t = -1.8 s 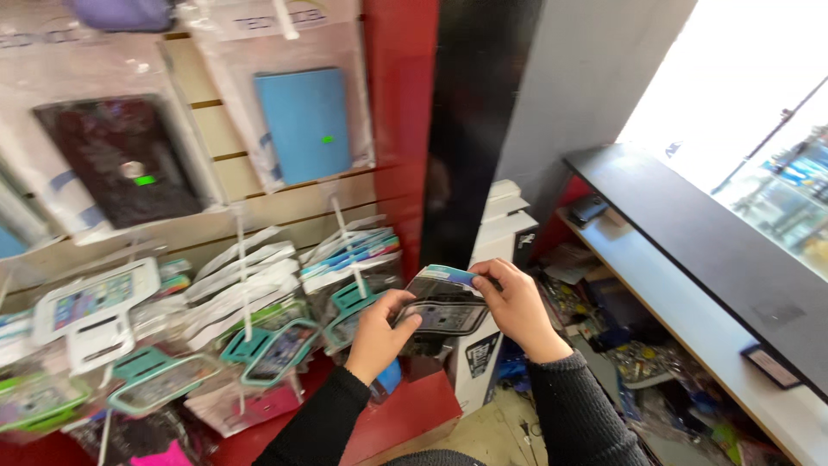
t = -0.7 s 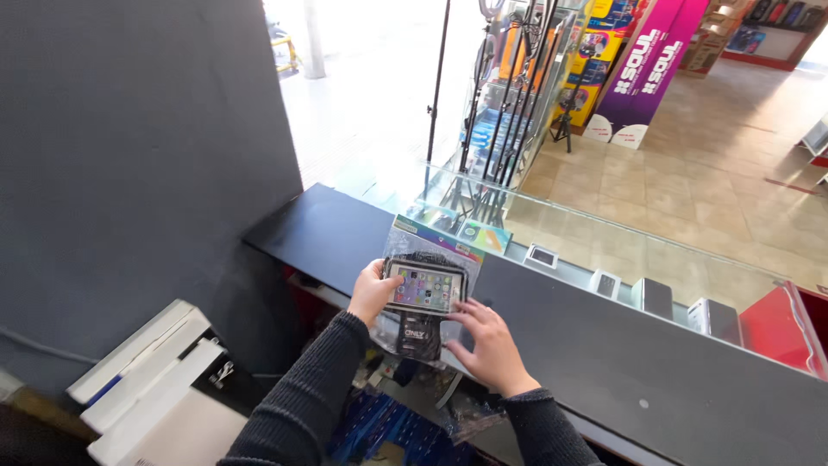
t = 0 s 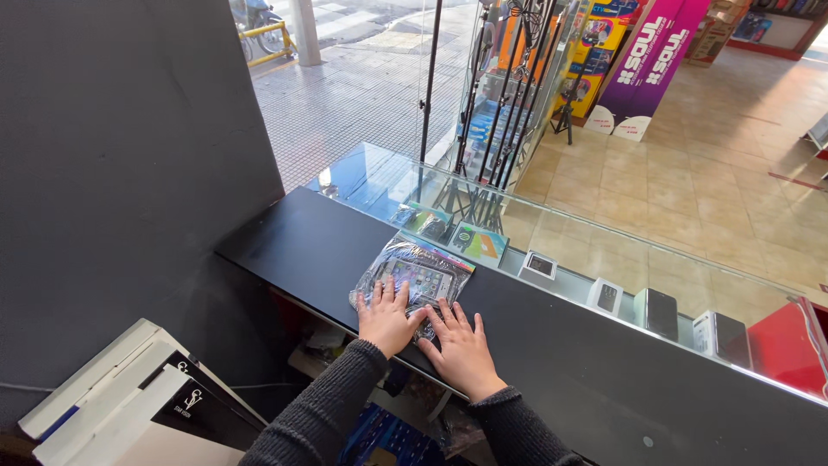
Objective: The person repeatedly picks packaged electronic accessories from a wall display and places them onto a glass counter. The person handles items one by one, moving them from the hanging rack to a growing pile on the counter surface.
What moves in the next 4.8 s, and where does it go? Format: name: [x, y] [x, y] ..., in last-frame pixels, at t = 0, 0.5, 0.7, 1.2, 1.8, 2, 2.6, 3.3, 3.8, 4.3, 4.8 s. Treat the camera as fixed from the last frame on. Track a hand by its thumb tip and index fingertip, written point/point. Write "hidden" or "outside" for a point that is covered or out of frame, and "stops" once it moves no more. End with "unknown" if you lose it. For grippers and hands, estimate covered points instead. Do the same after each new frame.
bagged black phone armband: [414, 282] [397, 283] [397, 283] [397, 283] [397, 283] [397, 283] [397, 283] [397, 283] [397, 283] hidden hidden
bagged teal phone armband: outside outside outside outside outside outside outside outside [265, 463] [420, 313] [419, 278]
left hand: [427, 307]/[405, 280] [396, 322]/[386, 298] [353, 356]/[359, 338] outside outside outside outside outside outside [400, 388]/[394, 344] [423, 354]/[411, 312]
right hand: [419, 339]/[426, 306] [418, 344]/[421, 311] [388, 362]/[380, 345] outside outside outside outside outside outside/[288, 464] [456, 310]/[462, 309] [452, 279]/[479, 265]

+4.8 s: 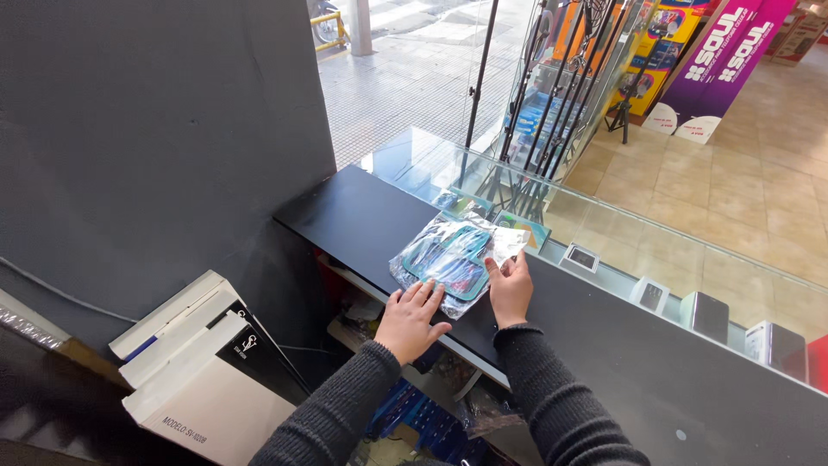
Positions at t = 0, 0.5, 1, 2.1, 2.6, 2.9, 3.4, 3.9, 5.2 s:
bagged teal phone armband: [453, 259] [448, 254] [428, 280] stops
bagged gray phone armband: outside outside outside outside outside outside outside outside [448, 249]
left hand: [452, 327]/[444, 287] [454, 313]/[438, 282] [448, 317]/[430, 284] outside outside outside outside outside [419, 233]/[421, 212]
right hand: [486, 260]/[514, 250] [465, 270]/[496, 246] [454, 275]/[464, 257] outside outside outside outside outside [478, 283]/[497, 253]

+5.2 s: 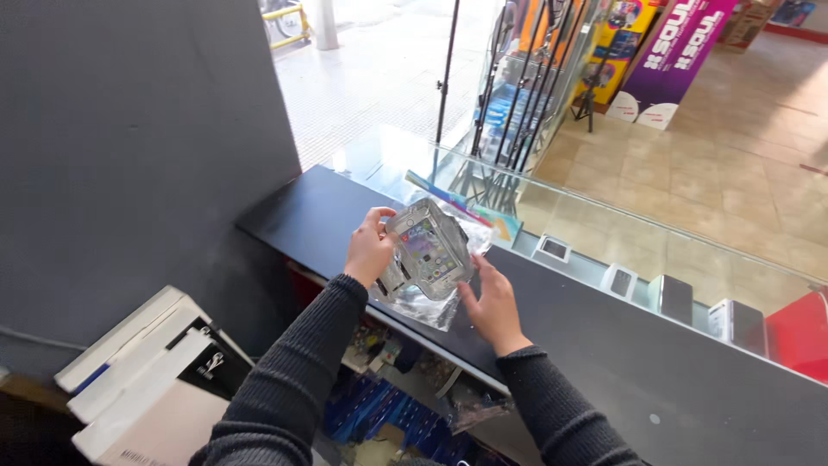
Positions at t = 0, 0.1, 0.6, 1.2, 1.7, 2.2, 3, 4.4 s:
bagged teal phone armband: hidden hidden hidden hidden outside outside outside [373, 303]
left hand: [396, 236]/[397, 215] [400, 228]/[402, 212] [422, 252]/[405, 234] [330, 314]/[332, 305] outside outside outside [346, 354]/[371, 332]
right hand: [459, 285]/[477, 253] [458, 285]/[471, 254] [446, 291]/[456, 262] [392, 312]/[387, 297] outside outside outside [425, 311]/[427, 303]

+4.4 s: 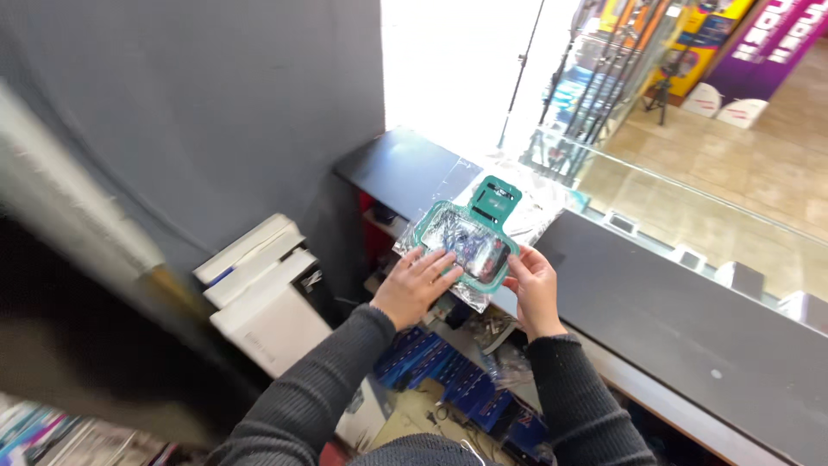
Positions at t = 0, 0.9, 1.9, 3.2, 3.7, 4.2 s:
bagged teal phone armband: [471, 237] [511, 197] [416, 257] stops
bagged gray phone armband: [56, 465] [56, 465] [56, 465] outside outside outside
left hand: [437, 282]/[463, 264] [468, 232]/[481, 223] outside outside outside outside
right hand: [509, 254]/[511, 248] [532, 221]/[542, 196] outside outside outside/[1, 459] outside

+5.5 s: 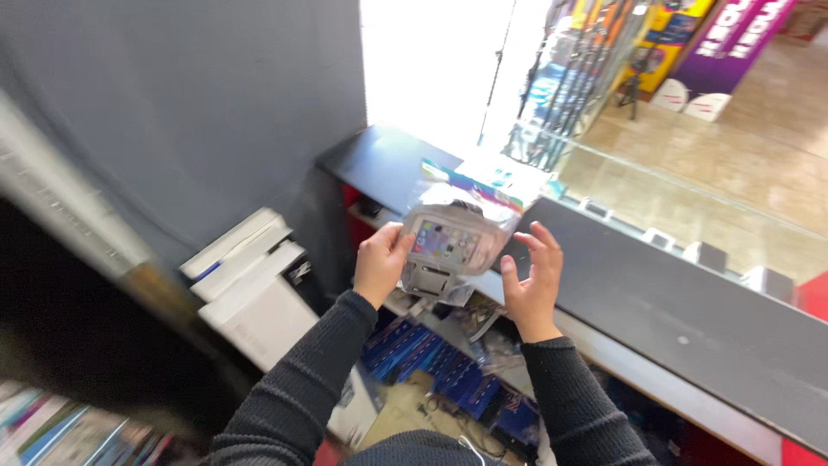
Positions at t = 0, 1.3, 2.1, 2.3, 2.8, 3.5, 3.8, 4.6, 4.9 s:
bagged gray phone armband: [450, 241] [476, 209] [481, 190] stops
bagged blue phone armband: hidden hidden [53, 461] [53, 461] [61, 452] outside outside [371, 284] [455, 239]
left hand: [412, 237]/[406, 235] [489, 203]/[484, 186] [247, 340]/[244, 355] [135, 425]/[136, 459] outside outside outside [312, 306]/[310, 300] [412, 230]/[415, 233]
right hand: [504, 256]/[519, 237] [511, 223]/[528, 202] [295, 321]/[287, 327] [192, 410]/[185, 416] outside outside outside [403, 249]/[404, 245] [514, 215]/[524, 202]

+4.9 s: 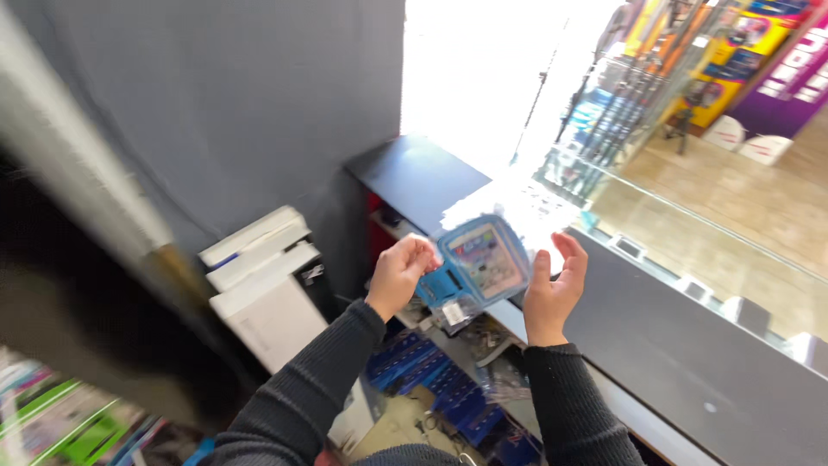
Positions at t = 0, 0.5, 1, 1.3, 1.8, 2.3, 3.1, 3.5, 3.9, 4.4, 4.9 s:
bagged blue phone armband: [476, 264] [508, 219] [510, 216] [500, 212] stops
bagged green phone armband: [71, 434] [71, 434] [71, 434] [71, 434] [71, 434] [71, 434] [60, 411] [68, 432] outside [152, 423] [364, 322]
left hand: [432, 253]/[434, 257] [482, 196]/[482, 196] [491, 203]/[493, 182] [523, 230]/[516, 214] [475, 234]/[476, 232] [281, 321]/[262, 355] outside outside outside [57, 435]/[43, 417] [321, 326]/[316, 316]
right hand: [543, 252]/[556, 240] [527, 242]/[552, 223] [525, 245]/[548, 225] [527, 245]/[546, 226] [532, 243]/[537, 227] [331, 319]/[342, 333] outside [20, 460]/[5, 458] [26, 458]/[19, 445] [145, 386]/[138, 378] [395, 299]/[396, 297]

